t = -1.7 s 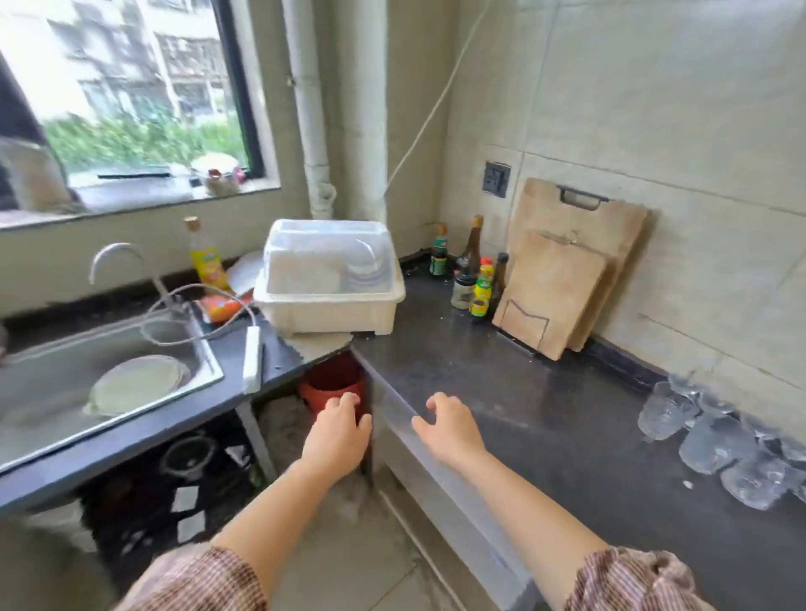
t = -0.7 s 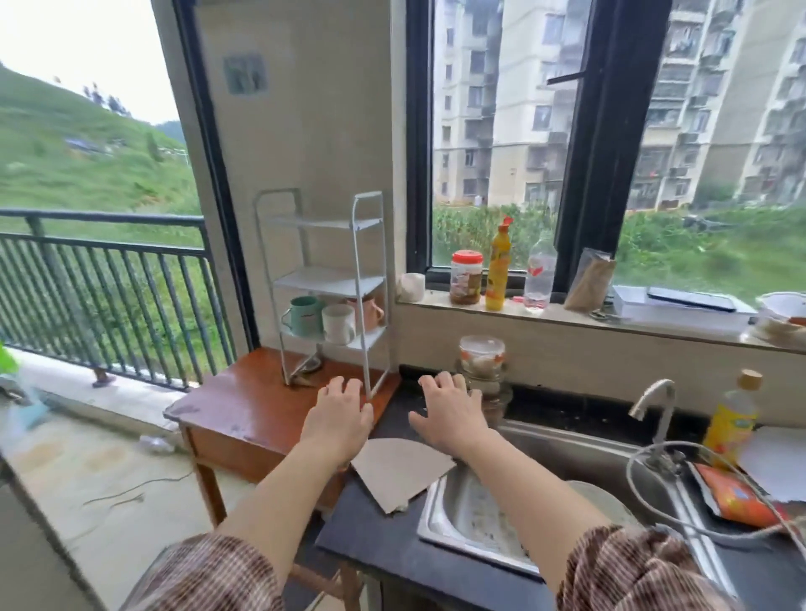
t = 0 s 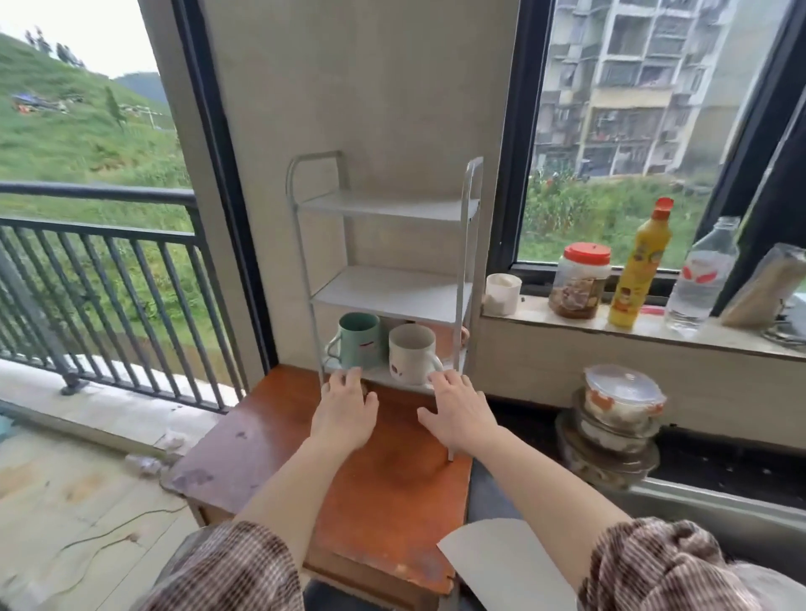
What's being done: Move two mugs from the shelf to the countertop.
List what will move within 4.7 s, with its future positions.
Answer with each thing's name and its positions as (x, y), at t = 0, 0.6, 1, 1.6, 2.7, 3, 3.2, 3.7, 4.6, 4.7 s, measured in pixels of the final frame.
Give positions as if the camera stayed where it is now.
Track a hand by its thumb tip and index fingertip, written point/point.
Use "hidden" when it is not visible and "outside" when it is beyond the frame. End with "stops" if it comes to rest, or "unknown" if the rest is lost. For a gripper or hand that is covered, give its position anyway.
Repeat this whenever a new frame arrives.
mint green mug: (359, 340) (362, 342) (360, 344) (360, 347) (456, 454) outside outside hidden hidden hidden
white mug with cartoon print: (412, 353) (415, 355) (417, 358) (418, 359) (538, 484) outside outside hidden hidden hidden
left hand: (370, 388)/(356, 369) (346, 329)/(338, 344) (353, 328)/(346, 348) (352, 329)/(341, 353) (445, 441)/(441, 453) outside outside unknown
right hand: (418, 406)/(431, 375) (412, 354)/(422, 355) (404, 343)/(427, 354) (410, 346)/(425, 377) (554, 489)/(559, 504) outside unknown

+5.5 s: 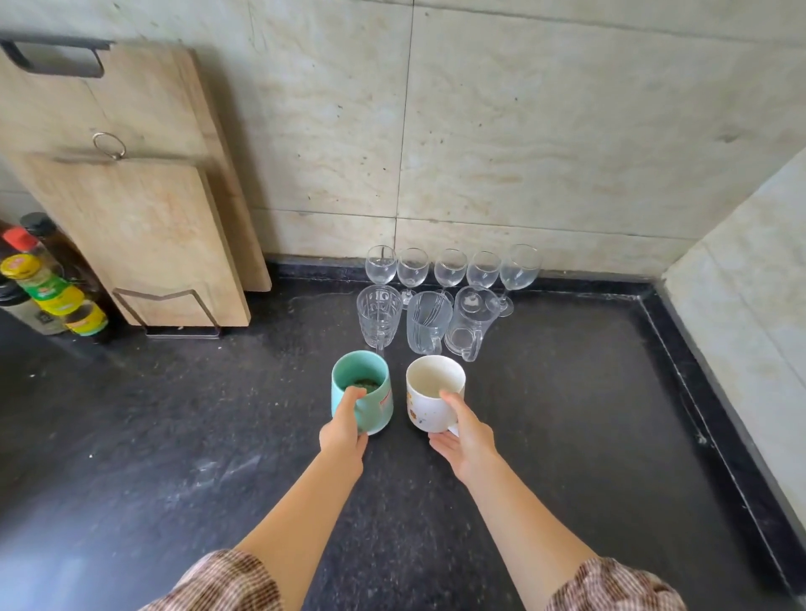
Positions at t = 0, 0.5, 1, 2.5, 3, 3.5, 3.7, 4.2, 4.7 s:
mint green mug: (363, 391) (368, 394) (370, 396) (386, 519) hidden hidden hidden hidden hidden
white mug with cartoon print: (435, 392) (428, 394) (430, 396) (462, 526) hidden hidden hidden hidden hidden
left hand: (365, 390)/(354, 408) (370, 404)/(366, 410) (368, 406)/(355, 419) outside unknown
right hand: (435, 395)/(446, 413) (424, 401)/(436, 426) (422, 406)/(423, 428) outside unknown

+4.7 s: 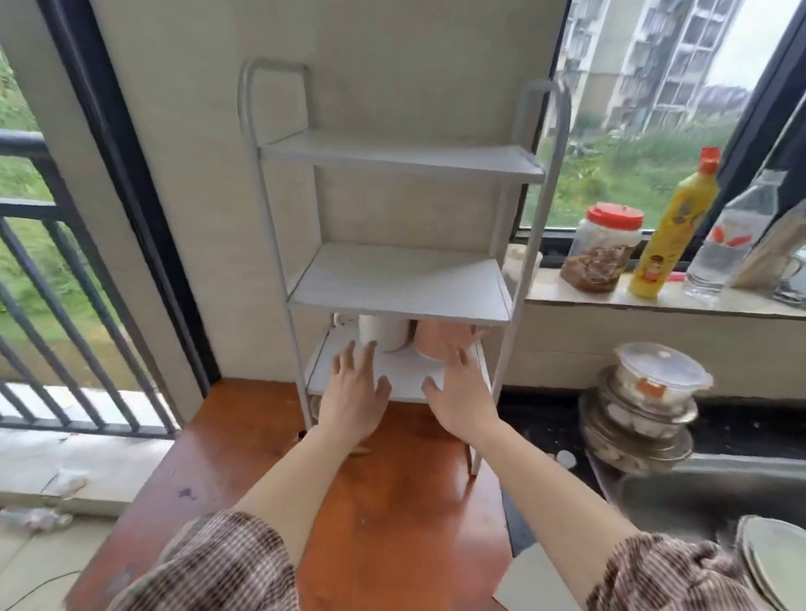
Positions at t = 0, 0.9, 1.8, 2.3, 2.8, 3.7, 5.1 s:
plain white mug: (384, 331) (378, 343) (357, 349) (358, 350) (361, 353) (451, 453) hidden
salmon pink mug: (442, 339) (429, 351) (426, 360) (421, 366) (423, 370) (541, 480) hidden
left hand: (382, 374)/(368, 336) (355, 340)/(356, 356) (342, 349)/(340, 386) (349, 335)/(347, 378) (353, 345)/(348, 359) (443, 459)/(449, 458) unknown
right hand: (427, 375)/(446, 338) (435, 337)/(437, 335) (416, 366)/(456, 340) (412, 355)/(445, 363) (430, 348)/(443, 377) (572, 483)/(561, 502) unknown

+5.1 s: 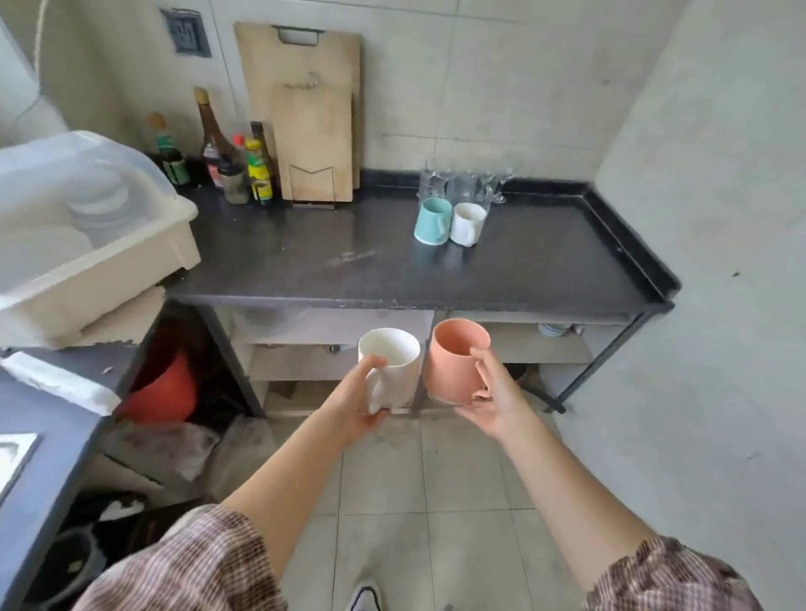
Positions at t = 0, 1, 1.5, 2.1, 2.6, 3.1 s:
plain white mug: (390, 367) (517, 231) (507, 221) (505, 216) (502, 223) (504, 223)
salmon pink mug: (456, 360) (548, 226) (540, 216) (534, 219) stops
left hand: (388, 364)/(388, 370) (519, 224)/(509, 239) (515, 218)/(503, 235) (511, 221)/(508, 230) (511, 225)/(505, 242) (509, 225)/(503, 240)
right hand: (466, 353)/(466, 361) (554, 216)/(552, 233) (543, 212)/(539, 221) (534, 222)/(528, 229) (532, 222)/(531, 235) (535, 223)/(536, 243)

